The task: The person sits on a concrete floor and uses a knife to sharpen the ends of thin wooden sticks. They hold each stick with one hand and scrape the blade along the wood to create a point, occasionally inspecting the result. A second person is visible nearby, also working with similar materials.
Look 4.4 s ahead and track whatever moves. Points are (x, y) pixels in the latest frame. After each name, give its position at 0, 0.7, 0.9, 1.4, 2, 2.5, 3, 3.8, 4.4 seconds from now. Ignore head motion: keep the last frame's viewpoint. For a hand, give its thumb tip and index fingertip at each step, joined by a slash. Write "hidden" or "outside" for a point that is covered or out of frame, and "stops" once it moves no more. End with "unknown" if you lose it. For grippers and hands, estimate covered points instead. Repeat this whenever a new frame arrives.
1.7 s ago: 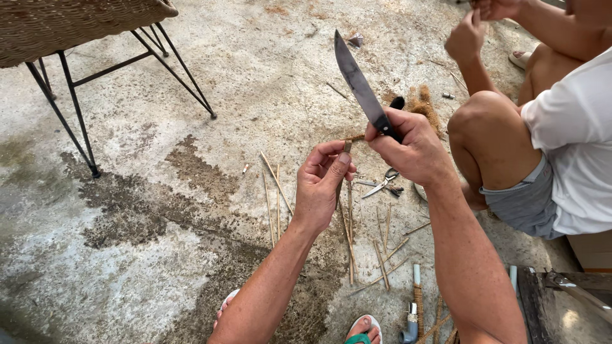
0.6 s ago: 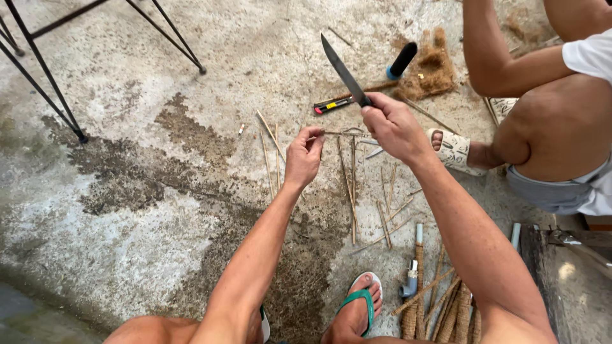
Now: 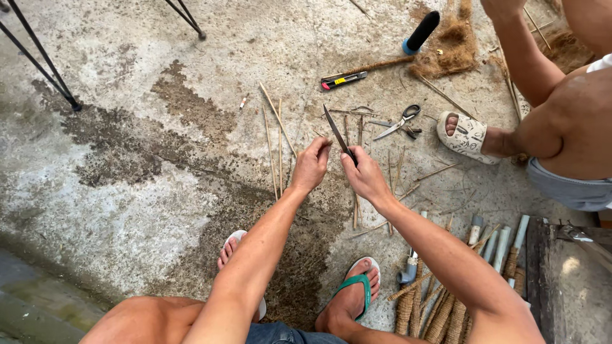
black-handled knife: (340, 140) (332, 138) (332, 138) (331, 139) (337, 146) (340, 149) (332, 151) (337, 166) hidden
thin wooden stick: (326, 142) (327, 145) (326, 145) (327, 147) (324, 156) (327, 152) (324, 153) (322, 148) (320, 146)
left hand: (329, 146)/(332, 146) (329, 151)/(333, 151) (329, 151)/(332, 152) (330, 152)/(333, 152) (362, 59)/(365, 31) (366, 103)/(379, 77) (357, 94)/(365, 68) (337, 156)/(330, 142) (336, 166)/(341, 154)
right hand: (343, 156)/(345, 153) (334, 152)/(336, 159) (335, 153)/(338, 157) (335, 153)/(337, 159) (339, 154)/(341, 163) (338, 154)/(341, 160) (331, 157)/(336, 165) (331, 170)/(341, 184) (340, 187)/(341, 189)

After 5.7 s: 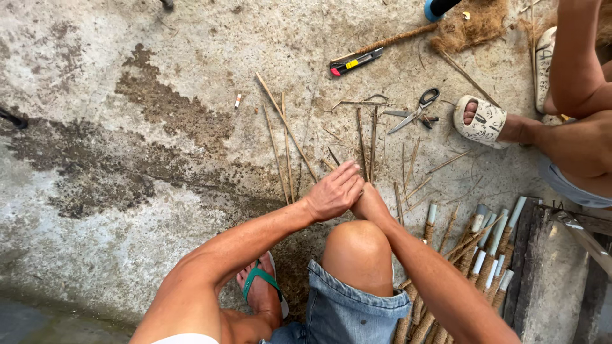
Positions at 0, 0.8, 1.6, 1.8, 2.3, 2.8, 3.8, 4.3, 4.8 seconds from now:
black-handled knife: (335, 159) (319, 157) (309, 133) (319, 127) (345, 168) (379, 173) (383, 188) (363, 191) (383, 202)
thin wooden stick: (330, 165) (328, 166) (332, 149) (333, 144) (337, 128) (349, 157) hidden hidden (358, 173)
split wooden strip: hidden hidden hidden hidden (346, 147) (358, 179) (356, 180) (356, 180) hidden
left hand: (357, 187)/(360, 176) (348, 191)/(354, 177) (347, 150)/(347, 143) (355, 160)/(358, 150) (323, 93)/(327, 92) (337, 116)/(344, 118) (334, 162)/(320, 149) (322, 196)/(323, 196) (356, 185)/(357, 188)
right hand: (350, 196)/(349, 193) (319, 175)/(325, 178) (321, 167)/(327, 175) (321, 163)/(329, 168) (343, 187)/(352, 201) (366, 186)/(367, 170) (369, 199)/(372, 195) (355, 202)/(360, 201) (358, 215)/(354, 211)

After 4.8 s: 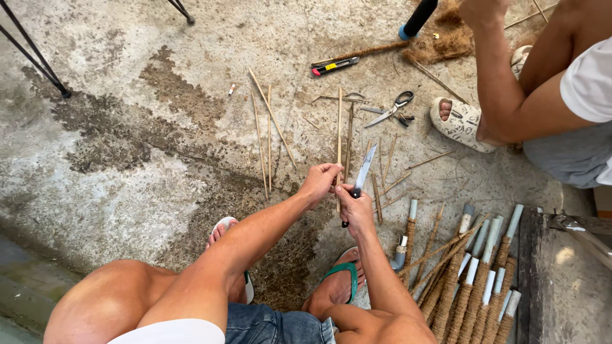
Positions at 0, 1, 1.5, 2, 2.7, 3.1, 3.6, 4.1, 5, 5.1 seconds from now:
black-handled knife: (362, 176) (314, 138) (305, 138) (338, 143) (309, 150) (302, 164) (293, 182) (309, 163) (344, 122) (340, 121)
thin wooden stick: (339, 153) (321, 132) (309, 167) (291, 224) (302, 188) (296, 216) (298, 190) (302, 207) (302, 191) (300, 191)
left hand: (340, 166)/(343, 173) (315, 149)/(322, 157) (308, 178)/(313, 183) (286, 230)/(289, 238) (301, 197)/(302, 203) (292, 225)/(295, 234) (297, 198)/(304, 206) (302, 218)/(307, 225) (307, 186)/(314, 186) (304, 182)/(312, 182)
right hand: (339, 187)/(338, 187) (317, 148)/(326, 151) (318, 149)/(321, 153) (336, 140)/(339, 147) (319, 151)/(326, 161) (354, 134)/(354, 147) (301, 178)/(311, 183) (339, 139)/(343, 151) (317, 136)/(318, 138) (320, 136)/(318, 140)

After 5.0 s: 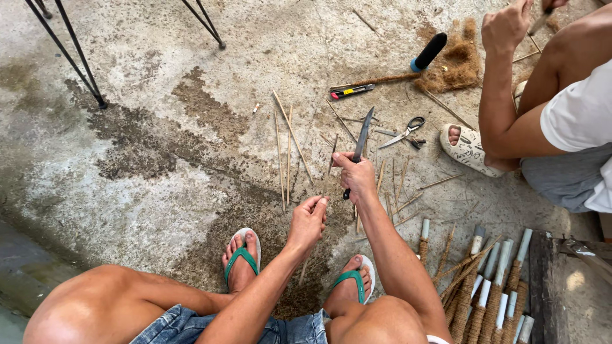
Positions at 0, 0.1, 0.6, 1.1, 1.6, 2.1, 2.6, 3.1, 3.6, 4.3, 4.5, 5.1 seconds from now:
black-handled knife: (361, 143) (358, 143) (395, 160) (362, 155) (336, 151) (343, 158) (330, 163) (322, 161) (337, 155) (359, 148) (366, 145) (354, 144)
thin wooden stick: (319, 205) (318, 206) (257, 167) (246, 149) (305, 186) (310, 201) (324, 210) (313, 215) (320, 211) (325, 224) (319, 219) (319, 200)
left hand: (325, 200)/(331, 202) (322, 198)/(329, 198) (253, 165)/(262, 160) (260, 154)/(267, 149) (304, 183)/(316, 172) (316, 184)/(326, 179) (327, 201)/(333, 192) (319, 206)/(327, 200) (323, 207)/(326, 204) (327, 219)/(330, 206) (323, 212)/(323, 200) (324, 202)/(320, 188)
right hand: (337, 155)/(337, 157) (339, 155)/(337, 159) (378, 157)/(374, 161) (344, 163)/(352, 155) (329, 160)/(324, 151) (341, 159)/(348, 158) (342, 165)/(345, 172) (339, 158)/(341, 171) (340, 176)/(343, 181) (352, 157)/(357, 167) (356, 152)/(359, 162) (327, 163)/(334, 146)

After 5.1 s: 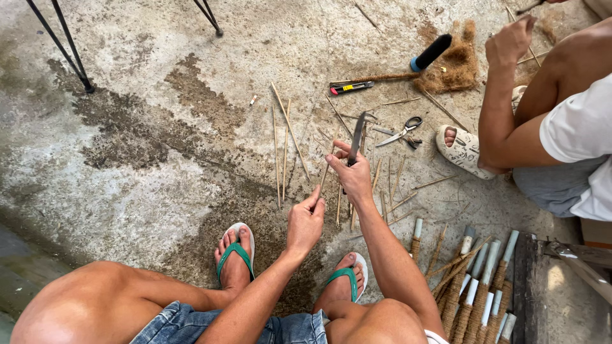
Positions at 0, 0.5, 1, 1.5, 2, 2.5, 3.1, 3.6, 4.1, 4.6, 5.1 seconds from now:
black-handled knife: (356, 141) (385, 121) (365, 141) (330, 168) (325, 167) (335, 157) (378, 125) (380, 119) (449, 81) (496, 109) (377, 158)
thin wooden stick: (318, 197) (321, 196) (330, 194) (316, 210) (318, 214) (317, 219) (310, 220) (324, 195) (346, 171) (385, 206) (374, 241)
left hand: (323, 199)/(319, 185) (323, 203)/(323, 190) (331, 200)/(330, 189) (324, 181)/(331, 181) (330, 189)/(333, 184) (330, 191)/(334, 186) (327, 187)/(328, 182) (341, 152)/(346, 147) (365, 132)/(369, 127) (412, 156)/(417, 152) (402, 175)/(412, 177)
right hand: (327, 160)/(335, 142) (366, 132)/(362, 139) (343, 150)/(338, 152) (340, 166)/(348, 174) (341, 159)/(350, 169) (348, 156)/(352, 166) (359, 138)/(361, 147) (352, 137)/(345, 137) (424, 96)/(412, 115) (446, 127)/(432, 118) (394, 155)/(418, 158)

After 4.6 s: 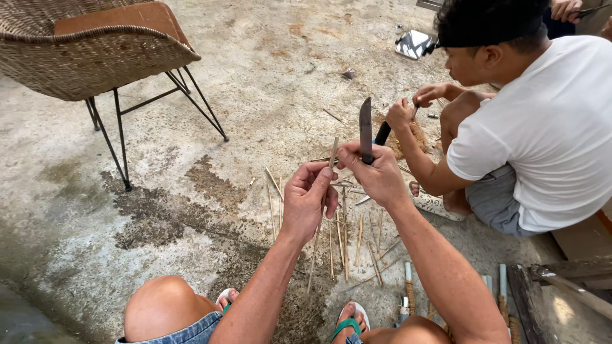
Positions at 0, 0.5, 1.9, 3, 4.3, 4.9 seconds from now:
black-handled knife: (366, 138) (321, 186) (323, 168) (317, 173) (304, 188) (301, 193)
thin wooden stick: (322, 208) (324, 239) (307, 245) (302, 252) (303, 244) (304, 247)
left hand: (327, 171)/(333, 170) (332, 189)/(339, 189) (313, 198)/(315, 196) (310, 196)/(312, 197) (305, 196)/(312, 192) (309, 201)/(313, 194)
right hand: (342, 151)/(337, 150) (333, 183)/(347, 180) (328, 165)/(339, 173) (324, 171)/(335, 175) (313, 182)/(324, 185) (317, 187)/(325, 190)

